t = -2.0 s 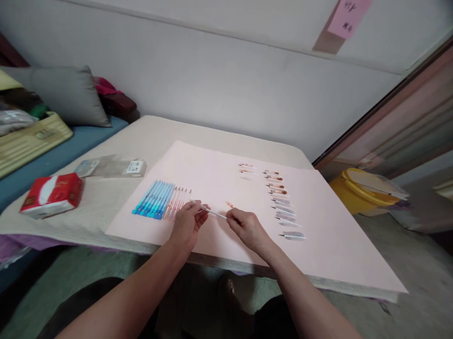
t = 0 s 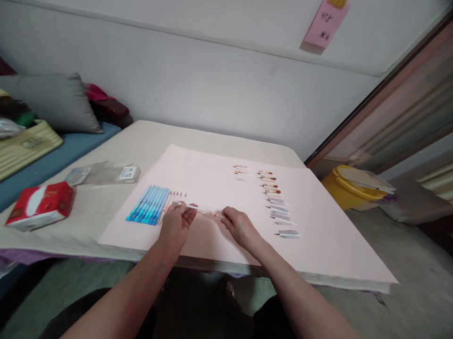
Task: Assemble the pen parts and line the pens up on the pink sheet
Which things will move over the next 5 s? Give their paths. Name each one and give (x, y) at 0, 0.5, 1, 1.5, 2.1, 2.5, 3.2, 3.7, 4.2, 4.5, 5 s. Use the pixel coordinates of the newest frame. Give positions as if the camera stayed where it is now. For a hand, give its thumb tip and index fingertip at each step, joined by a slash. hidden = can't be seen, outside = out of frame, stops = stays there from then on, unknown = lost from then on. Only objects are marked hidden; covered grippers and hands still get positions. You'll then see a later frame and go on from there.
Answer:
pink patterned pen barrel: (218, 216) (214, 219) (214, 218) (215, 217) (214, 215) (214, 216) (208, 219) stops
left hand: (189, 203)/(183, 205) (196, 207)/(193, 209) (198, 205)/(195, 206) (198, 205)/(197, 204) (199, 204)/(197, 204) (199, 204)/(199, 204) (197, 205)/(190, 195) (195, 203)/(189, 195) (195, 201)/(188, 198) (196, 203)/(188, 195) (197, 203)/(189, 194)
right hand: (224, 219)/(225, 223) (218, 221)/(216, 224) (217, 221)/(215, 220) (217, 223)/(217, 217) (218, 217)/(214, 219) (217, 215)/(218, 225) (212, 221)/(211, 228) stops

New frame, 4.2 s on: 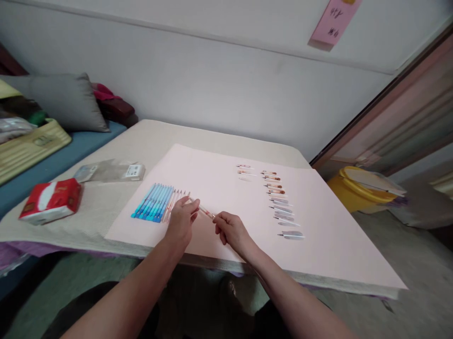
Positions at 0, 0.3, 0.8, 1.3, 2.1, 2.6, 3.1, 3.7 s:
pen refill with white tip section: (198, 205) (199, 205) (198, 204) (196, 204) (197, 201) (197, 203) (203, 201) (189, 201)
pink patterned pen barrel: (212, 217) (213, 219) (212, 219) (211, 217) (208, 217) (209, 220) (207, 217) (185, 215)
left hand: (198, 199)/(191, 196) (200, 201)/(192, 193) (200, 201)/(193, 192) (198, 198)/(190, 194) (198, 198)/(192, 193) (198, 200)/(194, 194) (196, 204)/(190, 196) (226, 237)/(236, 236)
right hand: (215, 218)/(215, 225) (216, 218)/(214, 226) (215, 218)/(213, 226) (215, 225)/(214, 219) (213, 227)/(213, 223) (216, 218)/(213, 223) (207, 218)/(208, 219) (188, 219)/(189, 213)

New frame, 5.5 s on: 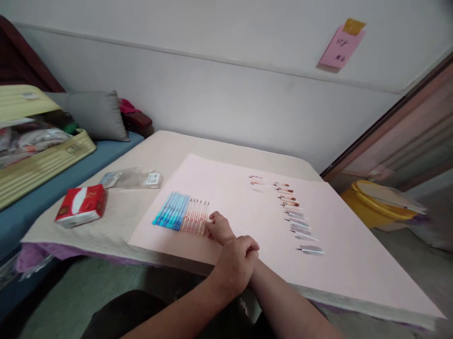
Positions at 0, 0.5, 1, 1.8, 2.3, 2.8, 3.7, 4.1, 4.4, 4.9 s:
left hand: (254, 252)/(262, 252) (248, 231)/(248, 233) (225, 218)/(225, 218) (181, 195)/(183, 197) (242, 231)/(230, 219) (241, 231)/(233, 222) (241, 231)/(236, 227) (240, 230)/(235, 228) (241, 231)/(236, 228) (242, 230)/(238, 232)

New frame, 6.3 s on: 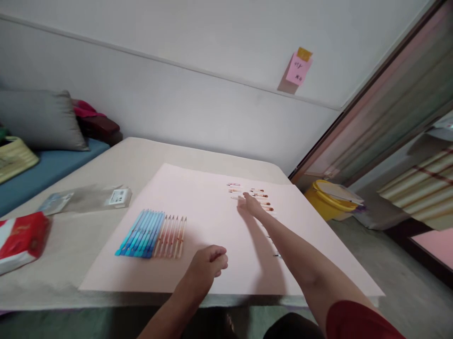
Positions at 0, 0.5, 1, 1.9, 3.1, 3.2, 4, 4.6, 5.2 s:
pen refill with white tip section: (236, 198) (236, 198) (233, 200) (221, 234) (227, 234) (226, 234) (216, 242) (209, 244) (207, 244)
pink patterned pen barrel: (235, 191) (235, 190) (233, 196) (222, 229) stops
left hand: (228, 256)/(229, 253) (231, 256)/(232, 256) (231, 255)/(232, 254) (229, 268)/(228, 268) (206, 243)/(206, 242) (205, 242)/(206, 243) (192, 230)/(192, 230) (207, 237)/(205, 237) (208, 239)/(206, 242)
right hand: (242, 206)/(243, 196) (237, 198)/(236, 190) (237, 203)/(236, 201) (226, 237)/(227, 234) (241, 237)/(238, 238) (240, 238)/(237, 239) (236, 245)/(233, 251) (221, 254)/(221, 256) (220, 252)/(222, 254)

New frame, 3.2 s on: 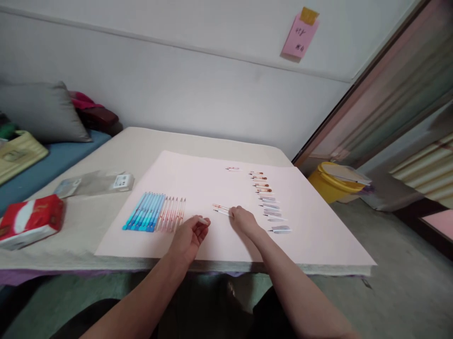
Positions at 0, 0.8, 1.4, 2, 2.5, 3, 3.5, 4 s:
pen refill with white tip section: (222, 212) (209, 215) (201, 217) (200, 217) (197, 218) (187, 212) (185, 210) (184, 207)
pink patterned pen barrel: (222, 207) (220, 207) (220, 207) (220, 207) (220, 207) (216, 208) (212, 215) (211, 216)
left hand: (200, 217)/(201, 218) (187, 207)/(188, 207) (199, 211)/(199, 212) (201, 212)/(199, 216) (196, 213)/(193, 216) (186, 209)/(184, 211) (182, 207)/(180, 208) (182, 205)/(179, 207)
right hand: (236, 216)/(233, 217) (227, 218)/(224, 223) (213, 225)/(214, 228) (213, 224)/(215, 226) (226, 207)/(227, 211) (223, 212)/(222, 212) (220, 219)/(220, 220) (221, 219)/(220, 220)

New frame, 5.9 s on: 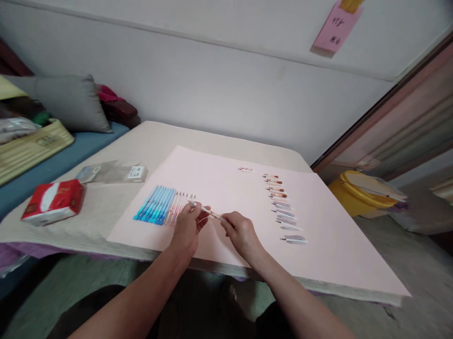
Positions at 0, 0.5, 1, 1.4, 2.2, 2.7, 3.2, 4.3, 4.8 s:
pink patterned pen barrel: (217, 217) (217, 215) (216, 216) (215, 218) (215, 219) (212, 220) (212, 220) (209, 222) (206, 215)
left hand: (203, 204)/(202, 206) (203, 204)/(201, 206) (202, 201)/(200, 205) (201, 202)/(199, 199) (200, 201)/(198, 196) (200, 200)/(195, 196) (202, 203)/(195, 198) (202, 203)/(193, 196) (214, 219)/(205, 208)
right hand: (224, 221)/(220, 220) (225, 221)/(222, 222) (222, 221)/(218, 222) (219, 222)/(217, 227) (218, 224)/(217, 228) (216, 225)/(216, 228) (214, 224)/(216, 229) (213, 226)/(213, 230) (211, 223)/(211, 225)

